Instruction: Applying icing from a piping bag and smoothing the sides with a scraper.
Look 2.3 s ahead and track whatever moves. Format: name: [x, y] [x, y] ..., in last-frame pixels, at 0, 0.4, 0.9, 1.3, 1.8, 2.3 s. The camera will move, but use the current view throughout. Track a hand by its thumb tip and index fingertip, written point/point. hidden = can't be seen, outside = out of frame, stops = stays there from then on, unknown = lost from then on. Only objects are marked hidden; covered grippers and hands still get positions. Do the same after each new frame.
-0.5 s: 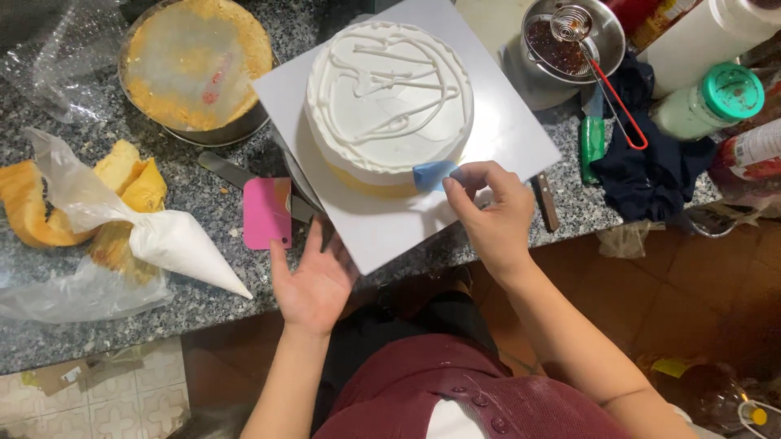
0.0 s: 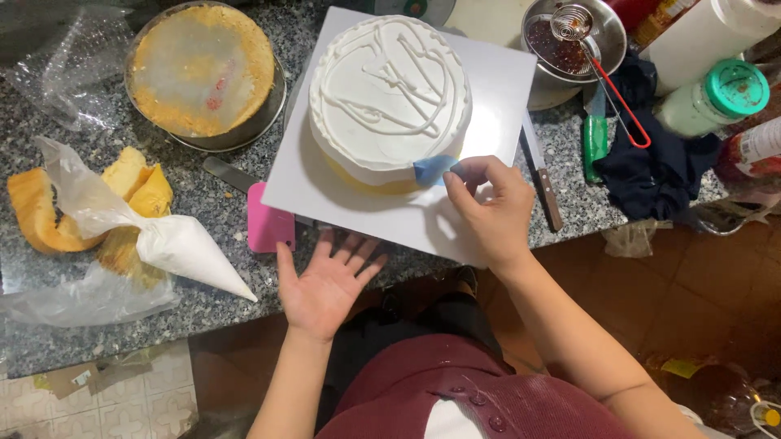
left hand: [273, 243]/[328, 223] [260, 250]/[308, 217] [259, 250]/[310, 220] [274, 247]/[325, 221] [264, 249]/[313, 219] [262, 249]/[308, 215]

